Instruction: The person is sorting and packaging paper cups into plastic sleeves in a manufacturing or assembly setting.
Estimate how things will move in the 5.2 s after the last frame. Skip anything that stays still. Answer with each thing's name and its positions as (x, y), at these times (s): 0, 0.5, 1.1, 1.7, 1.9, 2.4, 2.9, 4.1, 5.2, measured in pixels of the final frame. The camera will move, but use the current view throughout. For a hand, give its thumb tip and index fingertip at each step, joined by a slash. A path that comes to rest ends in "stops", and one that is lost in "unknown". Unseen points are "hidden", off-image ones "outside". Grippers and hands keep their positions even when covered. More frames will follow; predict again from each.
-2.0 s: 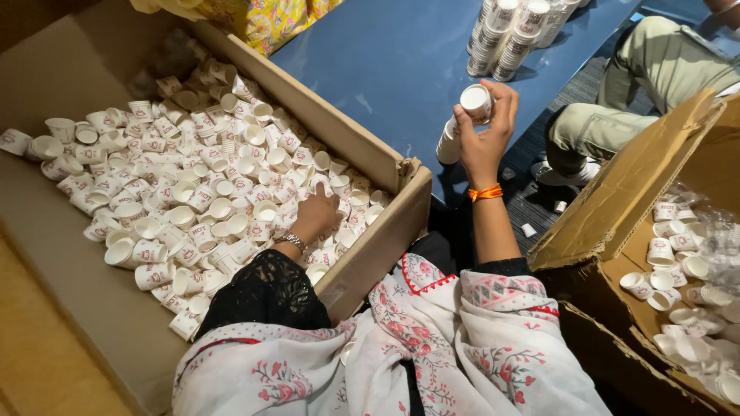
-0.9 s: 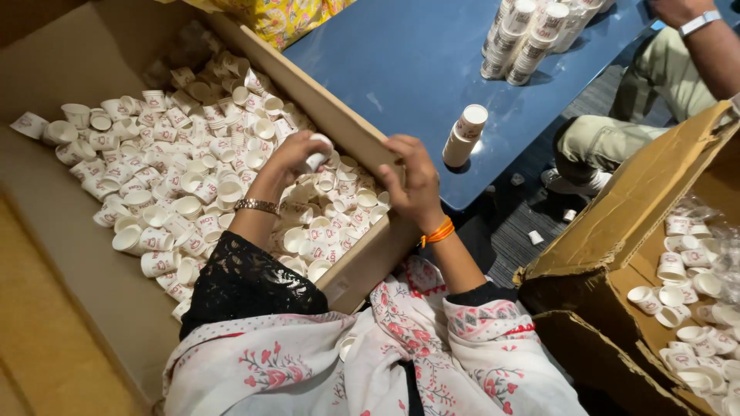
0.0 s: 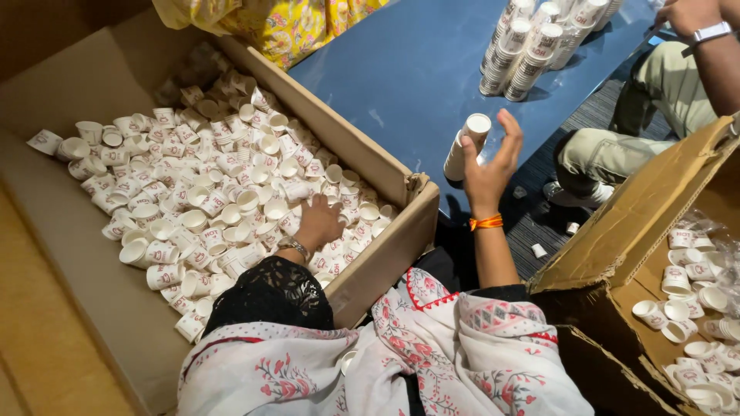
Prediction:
short stack of paper cups: hidden hidden hidden hidden hidden (366, 186) (360, 174) (464, 192) (453, 153)
left hand: (345, 225)/(338, 198) (332, 213)/(337, 203) (279, 196)/(257, 183) (293, 188)/(283, 176) (314, 174)/(309, 170) (366, 157)/(369, 170) (327, 142)/(332, 148) (379, 163)/(379, 153) (340, 237)/(335, 205)
right hand: (455, 140)/(490, 117) (359, 202)/(362, 191) (361, 209)/(367, 193) (361, 211)/(368, 200) (360, 210)/(370, 190) (358, 194)/(368, 170) (358, 186)/(356, 149) (448, 190)/(473, 179) (340, 178)/(340, 166)

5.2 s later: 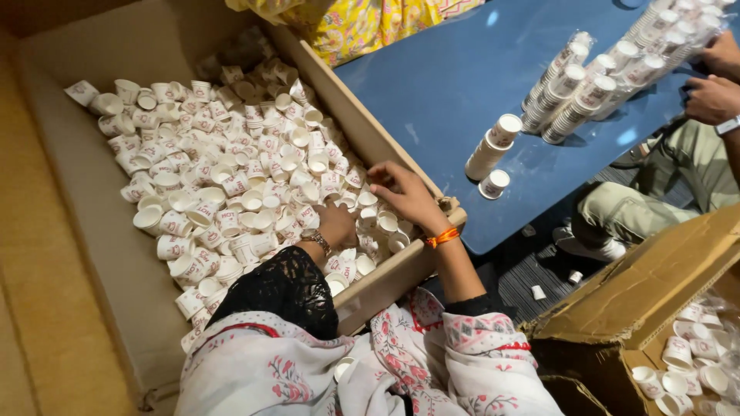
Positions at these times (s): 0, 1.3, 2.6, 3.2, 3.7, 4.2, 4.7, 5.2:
stack of nested paper cups: hidden hidden (385, 188) (369, 194) (370, 192) (373, 189) (362, 201) (359, 200)
left hand: (356, 241)/(356, 209) (348, 245)/(349, 232) (381, 185)/(374, 178) (374, 162)/(352, 151) (300, 208)/(290, 198) (365, 209)/(363, 141) (282, 157)/(260, 146) (306, 178)/(305, 147)
right hand: (377, 185)/(378, 173) (372, 214)/(373, 196) (387, 186)/(384, 174) (361, 203)/(353, 176) (365, 201)/(365, 183) (361, 190)/(358, 179) (356, 206)/(357, 194) (351, 208)/(350, 196)

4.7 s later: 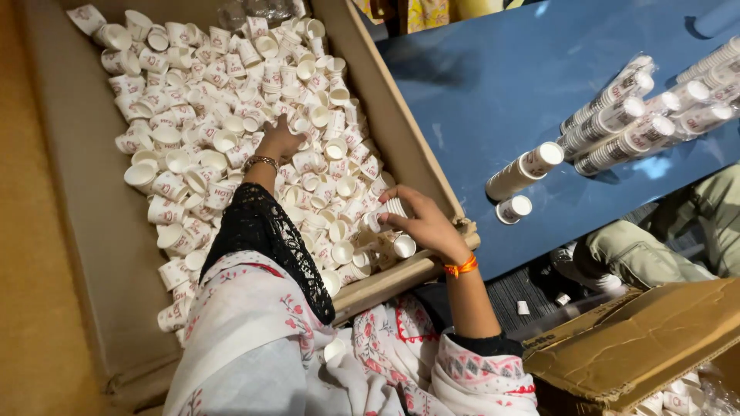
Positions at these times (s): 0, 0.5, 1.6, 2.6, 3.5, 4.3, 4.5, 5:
stack of nested paper cups: (391, 211) (388, 208) (433, 214) (565, 241) (535, 240) (536, 240) (537, 239) (518, 248)
left hand: (304, 135)/(282, 117) (330, 167)/(335, 132) (369, 201)/(374, 183) (466, 227)/(472, 184) (327, 172)/(324, 167) (370, 208)/(370, 178) (364, 221)/(367, 190) (365, 195)/(359, 171)
right hand: (383, 216)/(386, 202) (377, 217)/(378, 203) (438, 201)/(445, 182) (529, 228)/(570, 220) (502, 231)/(541, 225) (504, 231)/(542, 232) (505, 232)/(542, 234) (500, 250)/(544, 233)

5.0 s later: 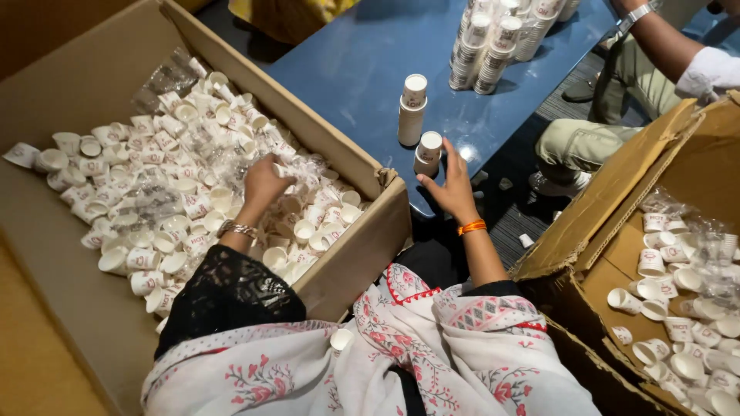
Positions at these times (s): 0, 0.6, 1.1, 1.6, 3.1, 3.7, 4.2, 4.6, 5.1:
white paper cup: (284, 172) (421, 173) (422, 157) (420, 149) hidden hidden hidden hidden hidden
white paper cup: hidden (405, 212) (383, 200) (436, 153) (420, 141) (420, 141) (420, 141) hidden hidden
white paper cup: hidden hidden hidden hidden hidden (325, 171) (447, 120) (430, 139) (426, 127)
white paper cup: hidden hidden hidden hidden hidden hidden (307, 180) (316, 179) (417, 147)
white paper cup: hidden hidden hidden hidden hidden hidden (292, 201) (301, 200) (324, 230)
left hand: (295, 184)/(280, 165) (413, 163)/(410, 148) (379, 159)/(384, 159) (372, 157)/(396, 158) (300, 180)/(299, 172) (327, 196)/(315, 180) (313, 190)/(307, 186) (323, 192)/(317, 186) (321, 197)/(342, 180)
right hand: (421, 174)/(448, 141) (412, 185)/(440, 148) (406, 165)/(422, 140) (416, 166)/(425, 137) (346, 189)/(351, 187) (325, 203)/(316, 168) (434, 127)/(459, 99) (414, 148)/(434, 128) (401, 151)/(419, 130)

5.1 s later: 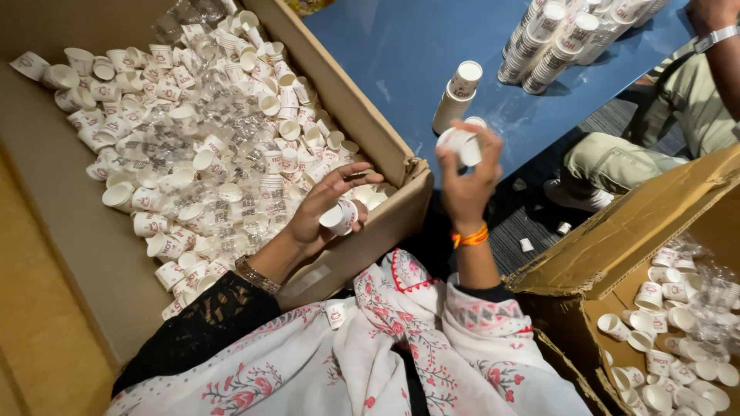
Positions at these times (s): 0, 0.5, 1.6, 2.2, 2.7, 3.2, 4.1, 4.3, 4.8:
white paper cup: (459, 146) (462, 127) hidden hidden hidden hidden hidden hidden hidden
white paper cup: (339, 216) (343, 214) (469, 123) (446, 125) (446, 126) (446, 126) hidden hidden hidden
white paper cup: hidden hidden hidden hidden (321, 187) (320, 180) (465, 118) (450, 113) hidden
white paper cup: hidden hidden hidden hidden hidden hidden (323, 166) (322, 167) (470, 102)
left hand: (342, 185)/(368, 166) (346, 181)/(359, 171) (348, 186)/(357, 171) (347, 201)/(344, 166) (314, 233)/(318, 213) (304, 189)/(307, 189) (325, 172)/(313, 141) (323, 175)/(309, 139) (311, 170)/(316, 141)
right hand: (439, 146)/(466, 126) (444, 132)/(463, 111) (455, 123)/(468, 108) (421, 123)/(448, 91) (327, 203)/(330, 180) (321, 196)/(322, 167) (457, 125)/(468, 97) (404, 140)/(427, 103) (459, 101)/(483, 74)

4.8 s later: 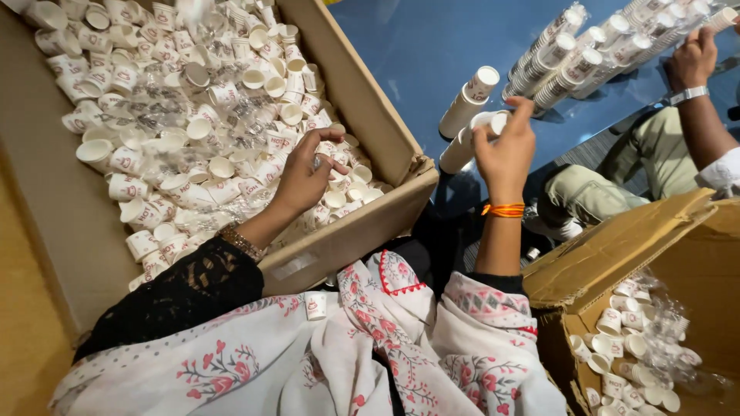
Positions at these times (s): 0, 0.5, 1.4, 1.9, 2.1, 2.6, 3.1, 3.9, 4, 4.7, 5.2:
stack of nested paper cups: (458, 154) (458, 154) (458, 154) (458, 154) (458, 154) (458, 154) (474, 153) (485, 156) stops
white paper cup: hidden hidden (362, 158) (421, 153) (513, 119) (489, 135) (501, 123) (517, 131) stops
clear plastic sleeve: hidden hidden hidden hidden hidden hidden (252, 148) (378, 197) (422, 199) (474, 188) (471, 258)
left hand: (328, 160)/(339, 133) (339, 212)/(345, 195) (356, 182)/(354, 136) (371, 184)/(357, 157) (364, 179)/(357, 160) (352, 186)/(348, 172) (269, 194)/(273, 176) (362, 189)/(381, 173) (390, 194)/(413, 185) (466, 168)/(464, 161) (464, 197)/(466, 170)
right hand: (481, 121)/(508, 101) (355, 174)/(366, 160) (365, 168)/(363, 166) (413, 169)/(423, 139) (490, 124)/(523, 116) (462, 146)/(484, 137) (458, 154)/(493, 143) (456, 187)/(463, 163) (447, 191)/(439, 175) (531, 215)/(527, 210) (471, 208)/(482, 191)

